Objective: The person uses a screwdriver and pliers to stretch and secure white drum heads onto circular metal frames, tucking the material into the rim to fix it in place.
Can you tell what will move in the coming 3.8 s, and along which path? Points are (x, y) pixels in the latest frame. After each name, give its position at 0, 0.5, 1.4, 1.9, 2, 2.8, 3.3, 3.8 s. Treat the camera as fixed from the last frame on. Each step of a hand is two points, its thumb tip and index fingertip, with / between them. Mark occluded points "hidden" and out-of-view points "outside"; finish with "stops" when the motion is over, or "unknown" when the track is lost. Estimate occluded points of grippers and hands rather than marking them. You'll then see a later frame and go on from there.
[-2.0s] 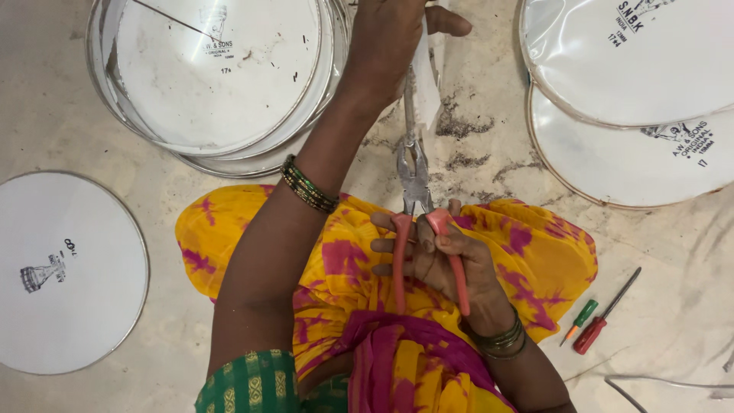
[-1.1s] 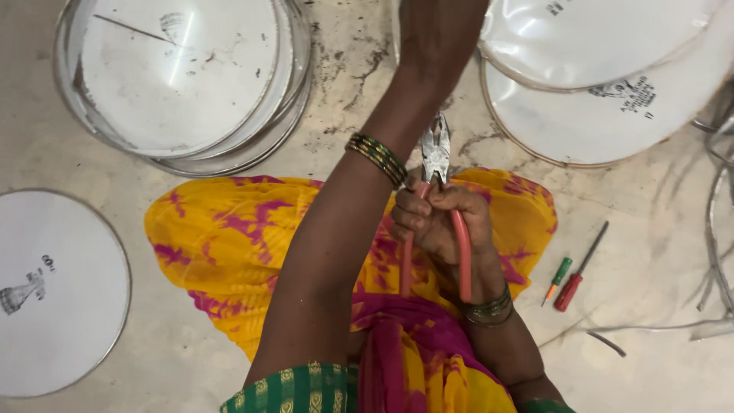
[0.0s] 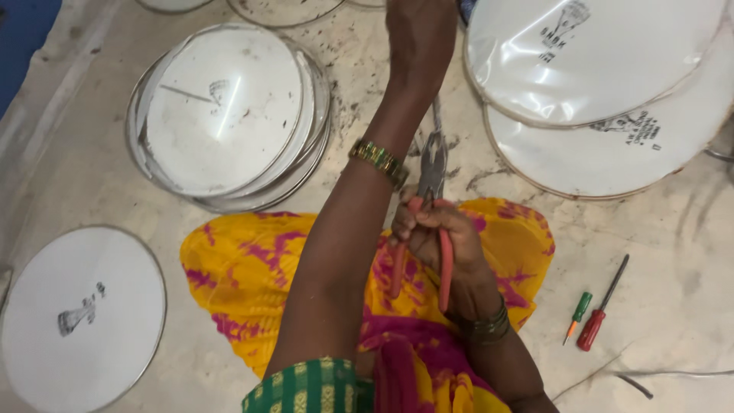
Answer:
red-handled pliers: (427, 209) (419, 217) (382, 222) (377, 236) (378, 239) (378, 228) (384, 219) (382, 217)
torn drum head with metal rim: (437, 92) (403, 108) (382, 101) (404, 86) (412, 91) (401, 88) (371, 91) (371, 102)
left hand: outside/(439, 8) (395, 30)/(391, 48) (372, 45)/(374, 60) (397, 111)/(398, 78) (399, 123)/(404, 88) (384, 81)/(379, 44) (336, 38)/(342, 49) (340, 30)/(344, 40)
right hand: (423, 212)/(406, 197) (422, 224)/(379, 196) (389, 226)/(345, 218) (382, 237)/(350, 241) (381, 237)/(351, 245) (364, 236)/(357, 238) (369, 224)/(360, 227) (386, 221)/(374, 223)

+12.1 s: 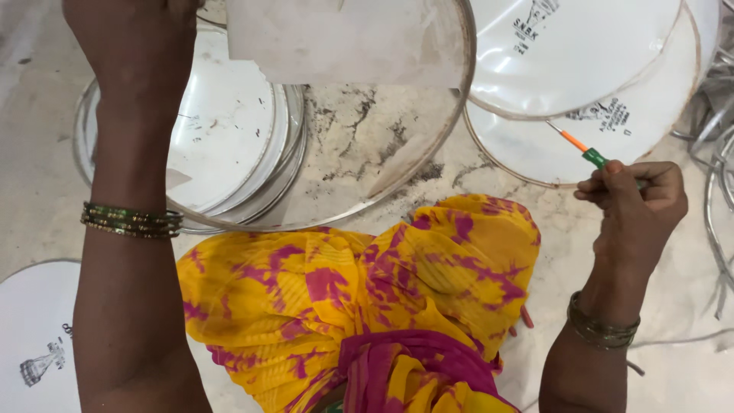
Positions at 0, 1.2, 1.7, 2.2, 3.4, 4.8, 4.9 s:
green and orange screwdriver: (589, 154) (407, 66) (491, 34) (556, 65) (619, 77) (406, 136) (404, 135)
torn drum head with metal rim: hidden (314, 62) (348, 108) (373, 137) (371, 163) (374, 179) (375, 180)
right hand: (615, 165)/(623, 177) (414, 88)/(419, 74) (486, 69)/(509, 40) (541, 92)/(568, 76) (601, 103)/(600, 79) (443, 156)/(417, 111) (441, 154)/(411, 110)

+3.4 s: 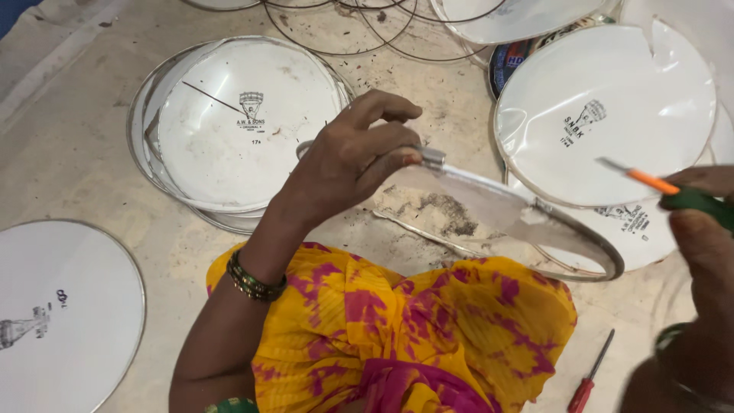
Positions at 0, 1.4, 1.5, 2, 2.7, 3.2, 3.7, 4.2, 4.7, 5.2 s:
green and orange screwdriver: (671, 192) (496, 193) (497, 192) (488, 150) (479, 155) (505, 155) (486, 180) (463, 186) (519, 106) (501, 102)
torn drum head with metal rim: (470, 209) (460, 222) (460, 223) (447, 189) (469, 177) (466, 203) (484, 231) (476, 234) (469, 162) (475, 154)
left hand: (417, 157)/(412, 146) (413, 195)/(402, 172) (413, 197)/(401, 174) (411, 145)/(393, 138) (415, 117)/(400, 116) (420, 155)/(408, 145) (415, 186)/(405, 171) (404, 179)/(393, 167) (441, 100)/(420, 99) (443, 84)/(425, 86)
right hand: (652, 207)/(655, 189) (528, 218)/(510, 176) (529, 216)/(507, 175) (503, 171)/(497, 139) (488, 165)/(495, 144) (538, 173)/(511, 142) (493, 191)/(474, 175) (474, 193)/(451, 184) (541, 118)/(522, 93) (512, 118)/(509, 100)

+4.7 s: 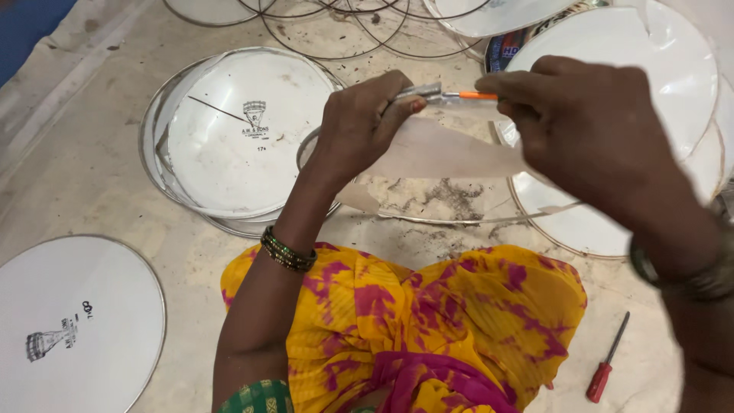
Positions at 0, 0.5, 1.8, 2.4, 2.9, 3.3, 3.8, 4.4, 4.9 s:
green and orange screwdriver: (491, 96) (477, 95) (485, 130) (478, 135) (456, 137) (440, 147) (460, 150) (464, 178) (440, 190)
torn drum head with metal rim: (453, 155) (460, 148) (464, 182) (466, 170) (476, 156) (474, 162) (457, 207) (490, 228) (481, 229)
left hand: (420, 98)/(401, 100) (422, 84)/(406, 87) (410, 130)/(398, 127) (407, 115)/(397, 117) (417, 103)/(406, 108) (404, 106)/(394, 106) (387, 153)/(385, 147) (397, 192)/(390, 183) (391, 193)/(384, 189)
right hand: (513, 106)/(492, 84) (490, 110)/(484, 93) (484, 137)/(484, 125) (464, 132)/(486, 140) (444, 143)/(462, 146) (432, 152)/(449, 148) (471, 168)/(466, 140) (457, 188)/(463, 200) (447, 191)/(452, 210)

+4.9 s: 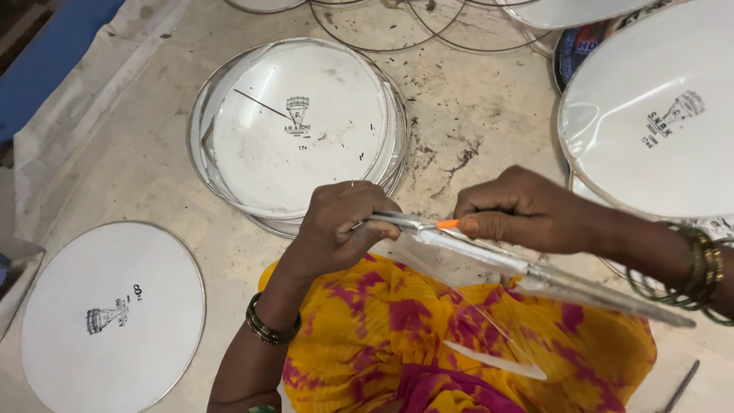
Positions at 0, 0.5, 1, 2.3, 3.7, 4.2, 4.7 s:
green and orange screwdriver: (459, 224) (447, 210) (469, 157) (514, 147) (494, 200) (563, 161) (566, 174)
torn drum head with metal rim: (499, 281) (489, 273) (468, 211) (484, 170) (501, 254) (512, 233) (502, 236)
left hand: (399, 229)/(394, 221) (396, 220)/(395, 209) (420, 164)/(409, 156) (445, 168)/(423, 132) (420, 223)/(357, 191) (409, 154)/(418, 139) (426, 139)/(437, 106)
right hand: (465, 229)/(471, 245) (454, 213)/(472, 214) (479, 167)/(531, 159) (497, 141)/(520, 146) (503, 199)/(527, 229) (576, 165)/(579, 199) (578, 175)/(592, 212)

